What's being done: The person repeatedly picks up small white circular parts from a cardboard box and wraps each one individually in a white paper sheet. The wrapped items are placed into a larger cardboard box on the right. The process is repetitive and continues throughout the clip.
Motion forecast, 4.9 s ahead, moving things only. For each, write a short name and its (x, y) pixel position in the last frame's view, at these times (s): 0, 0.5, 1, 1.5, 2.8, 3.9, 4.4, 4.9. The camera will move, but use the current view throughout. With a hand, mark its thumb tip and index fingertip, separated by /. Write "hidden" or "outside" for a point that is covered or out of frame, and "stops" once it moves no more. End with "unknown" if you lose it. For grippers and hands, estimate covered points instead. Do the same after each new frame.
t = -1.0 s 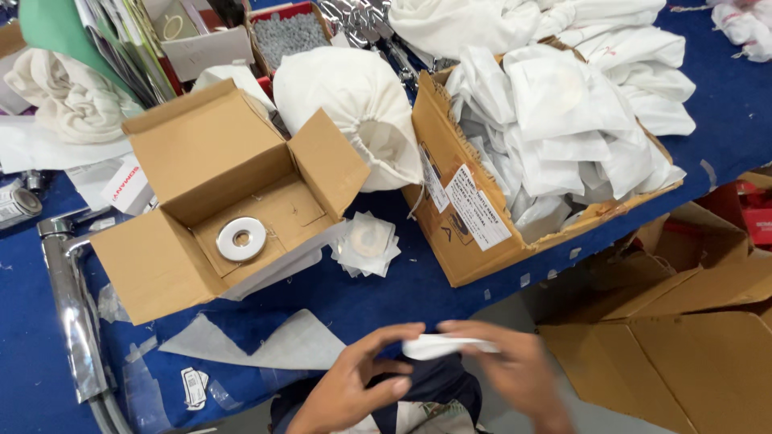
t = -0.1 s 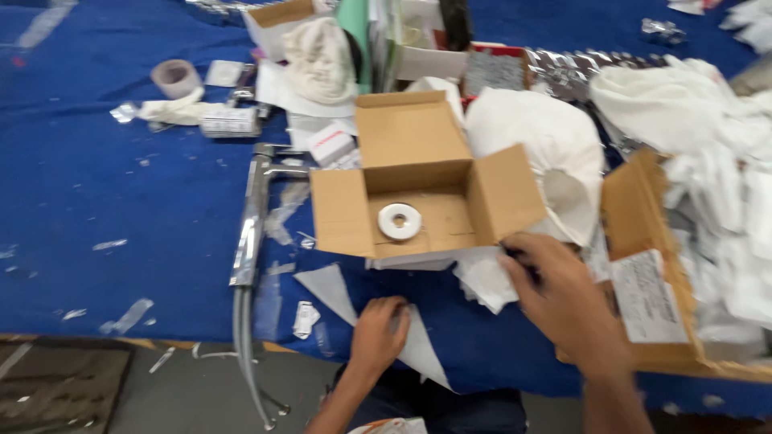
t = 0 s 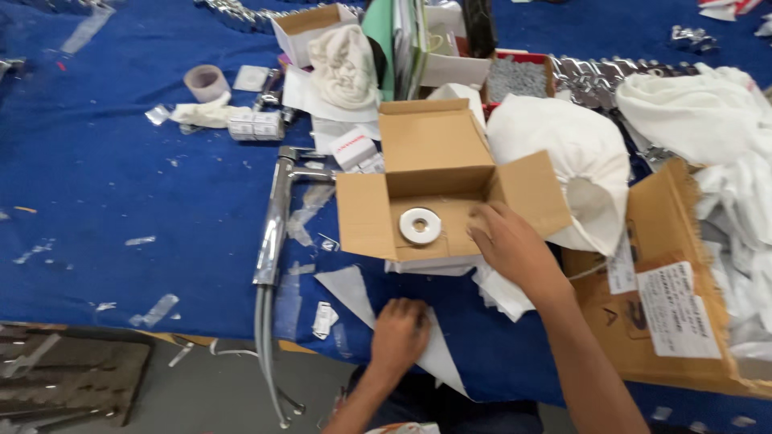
chrome ring flange: (420, 225) (417, 217) (422, 209) (463, 318) (451, 303) (451, 303) (451, 303) (462, 313)
white paper wrapper: hidden hidden hidden hidden (493, 344) (466, 346) (441, 336) (422, 301)
left hand: (423, 315)/(422, 307) (423, 309)/(422, 303) (423, 310)/(423, 303) (443, 316)/(437, 296) (470, 321)/(468, 332) (446, 321)/(453, 314) (435, 322)/(433, 314) (426, 313)/(425, 307)
right hand: (468, 233)/(478, 215) (424, 221)/(437, 204) (414, 230)/(434, 191) (455, 344)/(478, 290) (513, 349)/(510, 345) (480, 348)/(482, 328) (451, 337)/(451, 327) (466, 319)/(476, 308)

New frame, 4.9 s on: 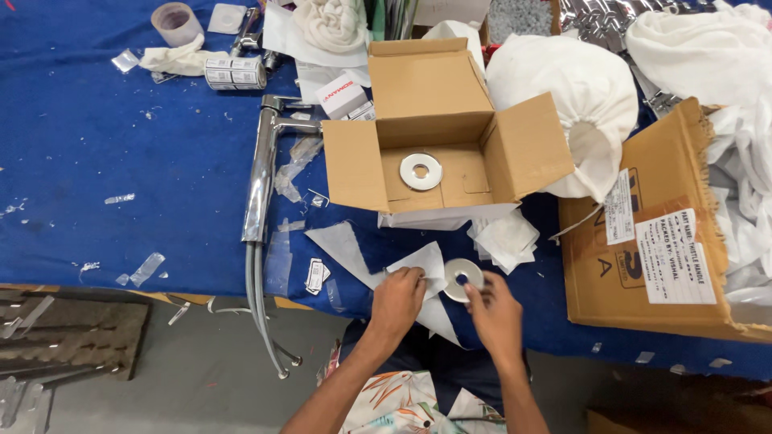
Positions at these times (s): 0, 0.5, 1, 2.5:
chrome ring flange: (462, 278) (456, 302) hidden hidden
white paper wrapper: (421, 265) (440, 276) (463, 306) hidden
left hand: (424, 278)/(424, 272) (448, 288)/(447, 277) (460, 288)/(455, 271) (441, 282)/(438, 278)
right hand: (465, 285)/(476, 274) (462, 299)/(466, 281) (477, 302)/(476, 300) (589, 156)/(596, 137)

